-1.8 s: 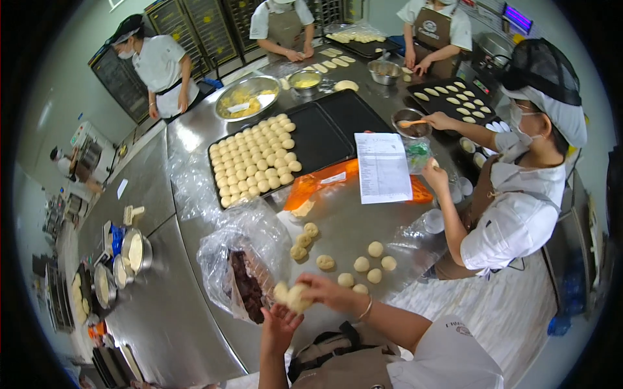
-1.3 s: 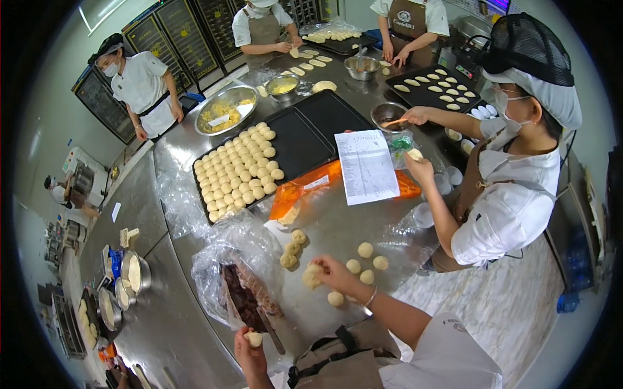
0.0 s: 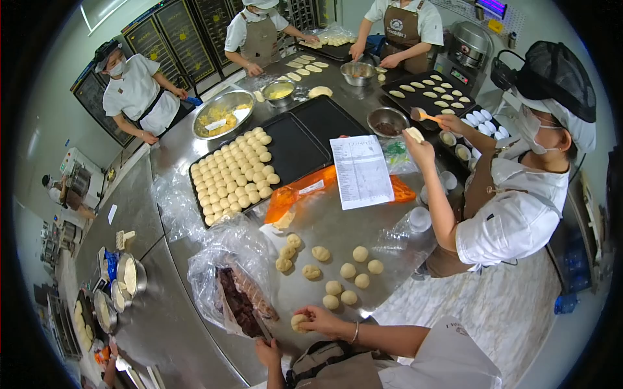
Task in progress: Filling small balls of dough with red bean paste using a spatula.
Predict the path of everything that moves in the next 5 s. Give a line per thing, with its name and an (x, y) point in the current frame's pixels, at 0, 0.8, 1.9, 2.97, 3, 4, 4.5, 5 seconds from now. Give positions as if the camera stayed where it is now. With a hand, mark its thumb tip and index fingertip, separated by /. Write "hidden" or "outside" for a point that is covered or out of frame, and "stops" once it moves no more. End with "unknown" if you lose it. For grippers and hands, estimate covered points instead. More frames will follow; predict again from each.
metal spatula: (263, 329) (255, 339) (247, 333) (261, 329) (261, 331) (256, 331) (258, 329) (270, 318)
small dough ball: (300, 322) (275, 331) (294, 319) (310, 310) (309, 310) (416, 203) (316, 296) (288, 299)
left hand: (273, 341)/(263, 342) (267, 338)/(269, 335) (257, 354)/(248, 339) (270, 345)/(263, 341) (272, 344)/(264, 341) (266, 339)/(258, 327) (261, 338)/(261, 331) (273, 333)/(266, 319)
right hand: (299, 326)/(293, 315) (275, 327)/(273, 324) (292, 317)/(289, 314) (312, 309)/(308, 305) (311, 309)/(308, 306) (417, 203)/(417, 199) (319, 293)/(316, 291) (289, 305)/(286, 296)

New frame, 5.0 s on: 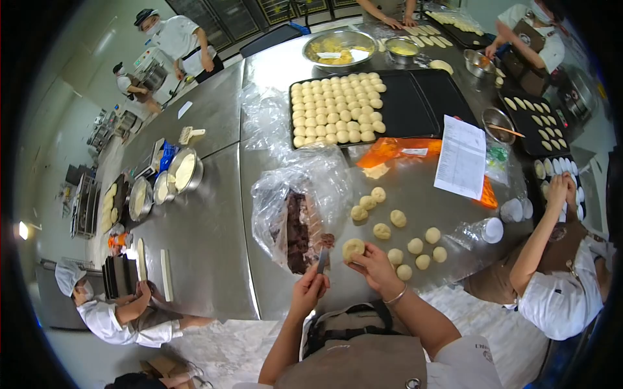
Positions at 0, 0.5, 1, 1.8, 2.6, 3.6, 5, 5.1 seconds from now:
metal spatula: (322, 261) (320, 268) (307, 253) (309, 262) stops
small dough ball: (353, 250) (339, 248) (353, 252) (333, 263) (336, 270) (337, 270) (414, 227) (419, 224)
left hand: (322, 277)/(322, 260) (312, 294)/(320, 270) (330, 269)/(310, 247) (331, 273)/(327, 260) (339, 277)/(338, 268) (334, 275)/(329, 271) (314, 282)/(304, 267) (314, 285)/(305, 271)
right hand: (353, 256)/(352, 245) (339, 254)/(339, 243) (352, 249)/(349, 243) (342, 255)/(326, 250) (338, 254)/(325, 254) (348, 245)/(326, 255) (399, 220)/(406, 209) (392, 219)/(399, 208)

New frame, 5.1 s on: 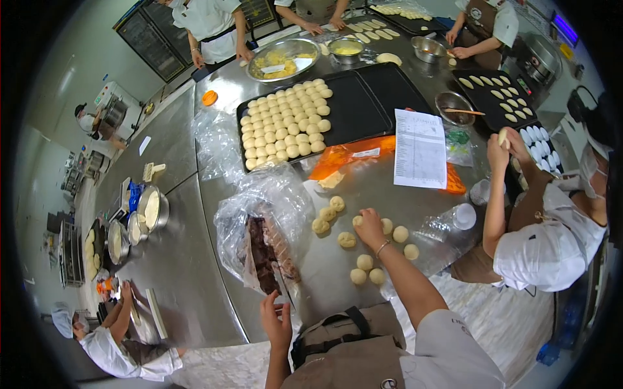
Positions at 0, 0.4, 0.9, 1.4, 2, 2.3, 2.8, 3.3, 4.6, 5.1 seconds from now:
metal spatula: (284, 291) (284, 291) (284, 291) (288, 283) (271, 299) (277, 297) (288, 300) (281, 297) hidden hidden
small dough ball: (358, 222) (334, 244) (298, 294) (325, 291) (327, 288) (326, 286) (302, 282) (296, 271) (301, 280) (294, 283)
left hand: (287, 304)/(276, 293) (293, 298)/(298, 290) (299, 297)/(292, 286) (300, 296)/(288, 295) (280, 319)/(272, 305) (284, 314)/(278, 303) (297, 316)/(288, 301) (288, 327)/(279, 311) (304, 295)/(301, 279) (300, 286)/(295, 278)
right hand: (356, 225)/(362, 213) (339, 252)/(340, 240) (314, 294)/(311, 277) (330, 294)/(327, 282) (331, 285)/(329, 278) (330, 285)/(330, 277) (305, 286)/(302, 278) (304, 272)/(299, 263) (306, 275)/(300, 272) (303, 293)/(300, 277)

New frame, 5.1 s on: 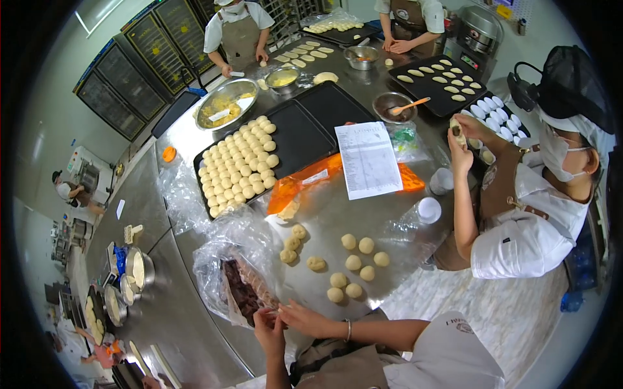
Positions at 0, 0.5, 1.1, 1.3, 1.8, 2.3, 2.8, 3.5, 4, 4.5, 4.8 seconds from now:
metal spatula: hidden hidden hidden hidden (249, 314) (249, 314) (249, 314) (259, 326) (256, 339) stops
small dough ball: (315, 264) (315, 264) (315, 264) (315, 264) (315, 264) (315, 264) (315, 264) (317, 270) (304, 297) (302, 302) (298, 305)
small dough ball: (274, 313) (275, 313) (276, 313) (280, 317) (283, 317) (288, 314) (307, 287) (326, 253) stops
left hand: (280, 315)/(274, 308) (284, 317)/(275, 306) (279, 317)/(273, 314) (279, 318)/(273, 315) (284, 320)/(279, 314) (287, 322)/(271, 315) (282, 318)/(278, 311) (285, 332)/(278, 333) (279, 346)/(274, 343) (279, 344)/(277, 340) (280, 340)/(287, 338)
right hand: (283, 321)/(279, 306) (280, 317)/(278, 296) (280, 305)/(270, 307) (280, 301)/(271, 303) (282, 298)/(280, 312) (287, 301)/(283, 310) (305, 295)/(304, 283) (319, 273)/(318, 267) (303, 295)/(303, 290) (302, 302)/(303, 294) (298, 308)/(296, 300)

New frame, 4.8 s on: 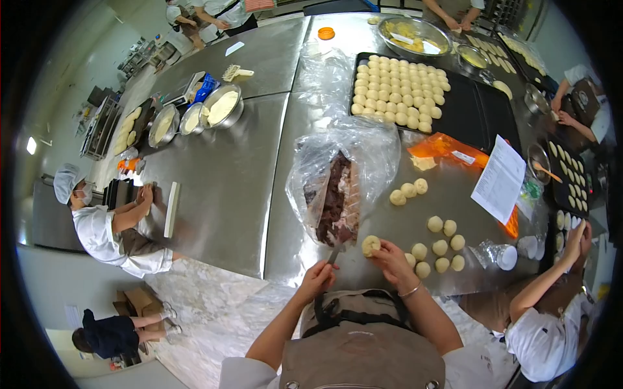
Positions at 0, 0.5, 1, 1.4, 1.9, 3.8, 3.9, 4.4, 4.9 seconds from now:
metal spatula: (334, 255) (336, 228) (349, 257) (339, 224) (334, 251) stops
small dough ball: (371, 246) (364, 243) (369, 232) (371, 239) (368, 235) (418, 258) (422, 256) (433, 270) (435, 268)
black-handled scissors: hidden hidden hidden hidden hidden (309, 276) (295, 201) (292, 46) (316, 29)
left hand: (331, 266)/(337, 268) (337, 246)/(338, 236) (321, 285)/(332, 265) (352, 256)/(340, 229) (363, 247)/(368, 233) (314, 274)/(314, 271) (282, 195)/(287, 195) (292, 37)/(290, 40) (312, 20)/(311, 22)
right hand: (373, 250)/(372, 241) (373, 245)/(367, 237) (379, 236)/(374, 226) (381, 238)/(374, 231) (371, 239)/(371, 227) (428, 249)/(421, 247) (431, 247)/(424, 244) (443, 263)/(438, 260) (437, 266)/(436, 260)

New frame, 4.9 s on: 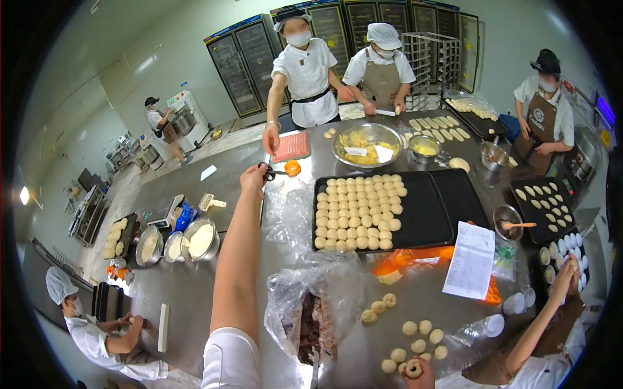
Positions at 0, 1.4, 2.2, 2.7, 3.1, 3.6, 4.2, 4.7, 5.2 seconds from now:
metal spatula: (315, 370) (315, 370) (317, 359) (317, 366) (308, 373) (293, 362) (314, 378) (330, 362) (306, 354)
small dough ball: (413, 368) (373, 363) (384, 343) (389, 333) stops
small dough ball: (389, 300) (389, 300) (389, 300) (388, 302) (421, 325) (378, 354) (356, 363) (331, 358) (341, 351)
left hand: (267, 165)/(267, 167) (370, 372)/(373, 361) (325, 375)/(317, 362) (319, 378)/(311, 375) (309, 384)/(304, 377) (287, 374)/(290, 363) (308, 384)/(312, 378) (318, 385)/(323, 368) (318, 371)/(311, 355)
right hand: (416, 364)/(414, 360) (388, 346)/(367, 352) (379, 340)/(384, 329) (393, 297)/(392, 291) (429, 317)/(426, 315) (391, 347)/(385, 346) (365, 359)/(363, 354) (342, 361)/(338, 353) (354, 341)/(347, 336)

